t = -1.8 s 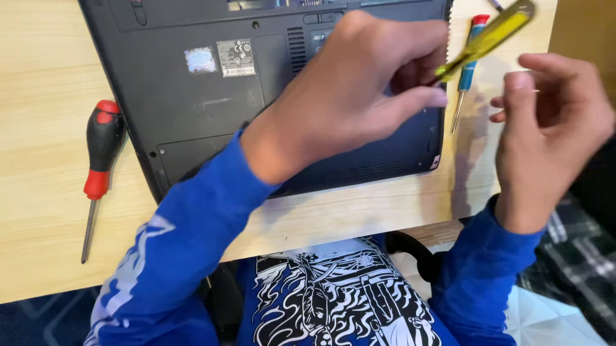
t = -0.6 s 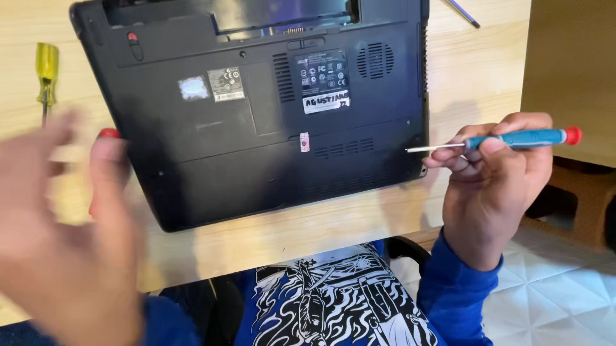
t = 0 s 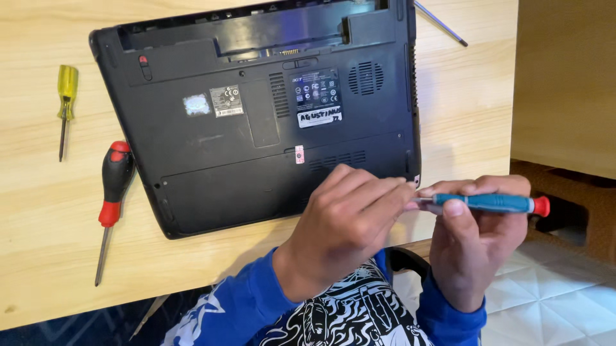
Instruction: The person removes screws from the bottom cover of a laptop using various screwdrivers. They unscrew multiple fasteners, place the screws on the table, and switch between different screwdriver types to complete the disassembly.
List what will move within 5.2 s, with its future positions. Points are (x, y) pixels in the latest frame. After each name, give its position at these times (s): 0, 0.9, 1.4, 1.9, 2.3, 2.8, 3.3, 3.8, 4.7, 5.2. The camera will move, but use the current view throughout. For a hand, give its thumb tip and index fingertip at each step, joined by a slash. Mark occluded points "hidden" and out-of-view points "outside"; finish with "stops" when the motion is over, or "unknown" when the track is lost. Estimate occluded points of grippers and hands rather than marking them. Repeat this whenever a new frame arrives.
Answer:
yellow-handled screwdriver: (65, 109) (65, 109) (65, 109) (65, 109) (65, 109) (65, 109) (65, 109) (65, 109) (465, 152) (459, 150)
teal precision screwdriver with red cap: (472, 202) (467, 132) (465, 131) (466, 120) (438, 107) (490, 126) (448, 143) (432, 112) stops
left hand: (415, 199)/(413, 187) (351, 145)/(386, 120) (361, 130)/(385, 118) (312, 122)/(322, 100) (167, 127)/(165, 113) (279, 122)/(295, 102) outside (47, 113)/(17, 103) (392, 162)/(404, 116) (378, 162)/(383, 114)
right hand: (451, 192)/(474, 184) (443, 120)/(467, 126) (450, 118)/(481, 123) (454, 110)/(481, 110) (418, 116)/(430, 106) (463, 131)/(467, 122) (446, 114)/(446, 120) (437, 116)/(456, 99) (464, 144)/(467, 141) (437, 129)/(449, 129)

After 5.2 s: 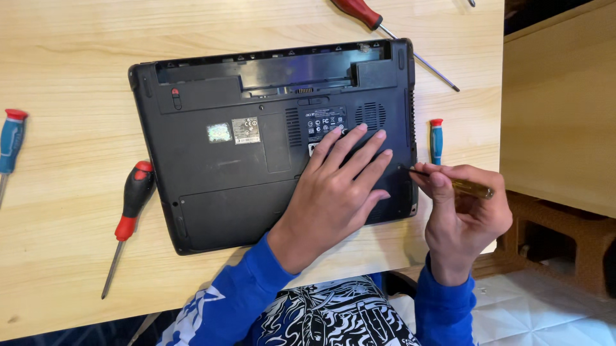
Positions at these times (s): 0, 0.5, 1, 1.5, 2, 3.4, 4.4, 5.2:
yellow-handled screwdriver: (454, 184) (446, 182) (447, 181) (445, 166) (435, 172) (436, 156) stops
left hand: (383, 194)/(390, 153) (382, 191)/(386, 151) (382, 190)/(385, 148) (410, 173)/(442, 163) (410, 170)/(419, 173) (413, 165)/(401, 166) (415, 175)/(400, 168) (416, 173)/(399, 166)
right hand: (437, 170)/(447, 170) (422, 167)/(435, 168) (415, 164)/(435, 166) (419, 158)/(450, 131) (435, 178)/(457, 176) (430, 172)/(412, 169) (441, 158)/(454, 160) (426, 161)/(468, 159)

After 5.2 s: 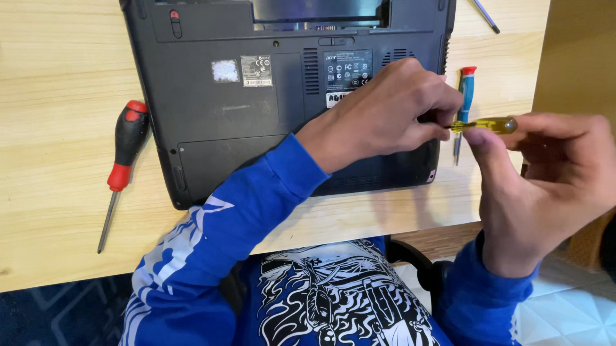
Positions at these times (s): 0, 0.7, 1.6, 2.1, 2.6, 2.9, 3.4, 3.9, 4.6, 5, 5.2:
yellow-handled screwdriver: (469, 126) (465, 138) (465, 127) (475, 119) (495, 116) (495, 126) (492, 139) (486, 146) (479, 132) (471, 133) (467, 134)
left hand: (450, 137)/(433, 126) (444, 138)/(433, 132) (447, 138)/(429, 128) (450, 136)/(442, 129) (450, 128)/(454, 128) (446, 128)/(452, 131) (454, 130)/(449, 132) (452, 126)/(453, 128) (437, 129)/(462, 132) (438, 132)/(447, 138) (437, 134)/(444, 136)
right hand: (469, 119)/(525, 116) (480, 137)/(506, 120) (487, 125)/(488, 105) (499, 110)/(508, 97) (480, 100)/(519, 96) (479, 109)/(520, 110) (478, 122)/(518, 130) (473, 128)/(503, 139) (468, 121)/(494, 118) (485, 130)/(509, 109) (476, 136)/(524, 120)

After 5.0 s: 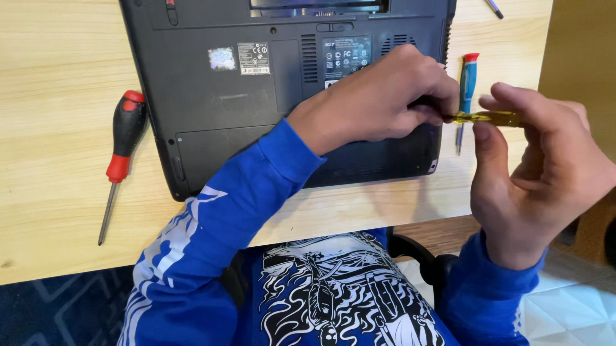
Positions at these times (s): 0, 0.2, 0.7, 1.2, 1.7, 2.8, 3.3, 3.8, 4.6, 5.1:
yellow-handled screwdriver: (472, 117) (468, 118) (481, 110) (477, 111) (474, 113) (464, 119) (469, 115) (473, 115) (470, 110) (468, 120)
left hand: (438, 118)/(447, 123) (437, 120)/(444, 121) (439, 117)/(438, 114) (459, 107)/(458, 113) (446, 107)/(457, 117) (446, 124)/(444, 121) (451, 125)/(451, 121) (453, 121)/(455, 118) (459, 125)/(447, 111) (436, 105)/(443, 116)
right hand: (486, 113)/(511, 90) (476, 119)/(526, 100) (463, 113)/(463, 102) (511, 92)/(530, 93) (510, 94)/(527, 96) (482, 95)/(496, 92) (490, 103)/(521, 105) (487, 101)/(510, 98) (478, 96)/(523, 94) (466, 113)/(489, 94)

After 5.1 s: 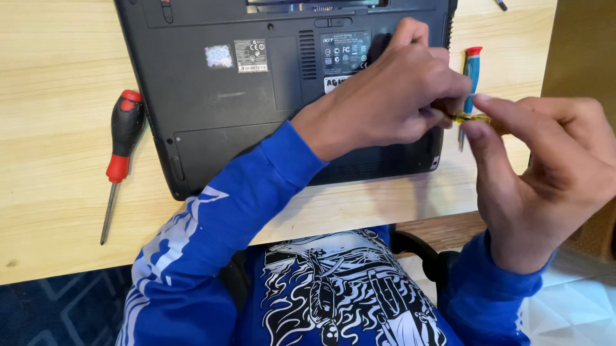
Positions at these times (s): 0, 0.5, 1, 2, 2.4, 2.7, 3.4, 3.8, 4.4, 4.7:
yellow-handled screwdriver: (469, 118) (472, 101) (503, 115) (475, 182) (469, 179) (468, 164) (461, 160) (466, 157) (460, 177) (466, 165)
left hand: (436, 103)/(444, 114) (430, 107)/(435, 117) (447, 105)/(451, 111) (402, 170)/(420, 141) (419, 175)/(438, 153) (427, 159)/(433, 165) (441, 161)/(430, 160) (444, 163)/(431, 159) (432, 166)/(449, 164) (439, 159)/(436, 162)
right hand: (467, 111)/(490, 92) (487, 98)/(490, 80) (482, 89)/(538, 57) (479, 176)/(495, 174) (465, 180)/(474, 157) (459, 169)/(485, 138) (472, 150)/(481, 138) (479, 149)/(485, 141) (462, 173)/(484, 165) (478, 161)/(499, 147)

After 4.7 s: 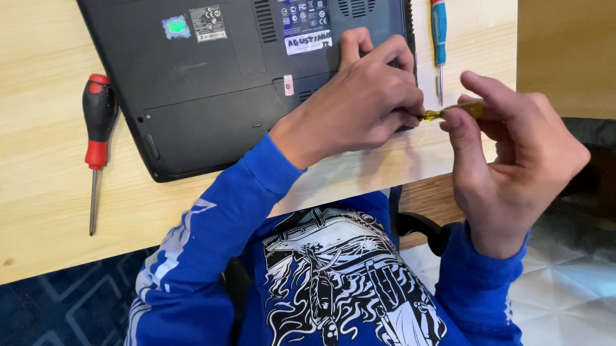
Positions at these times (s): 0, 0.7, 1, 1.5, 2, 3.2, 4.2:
yellow-handled screwdriver: (441, 114) (451, 109) (458, 105) (497, 124) (469, 132) (454, 124) (460, 108)
left hand: (416, 117)/(412, 119) (415, 107)/(404, 112) (445, 82)/(438, 89) (379, 103)/(386, 95) (377, 120)/(388, 115) (400, 120)/(427, 110) (440, 118)/(432, 113)
right hand: (450, 104)/(469, 84) (448, 89)/(468, 74) (467, 78)/(475, 74) (520, 108)/(529, 110) (481, 117)/(497, 119) (453, 113)/(460, 97) (452, 100)/(463, 85)

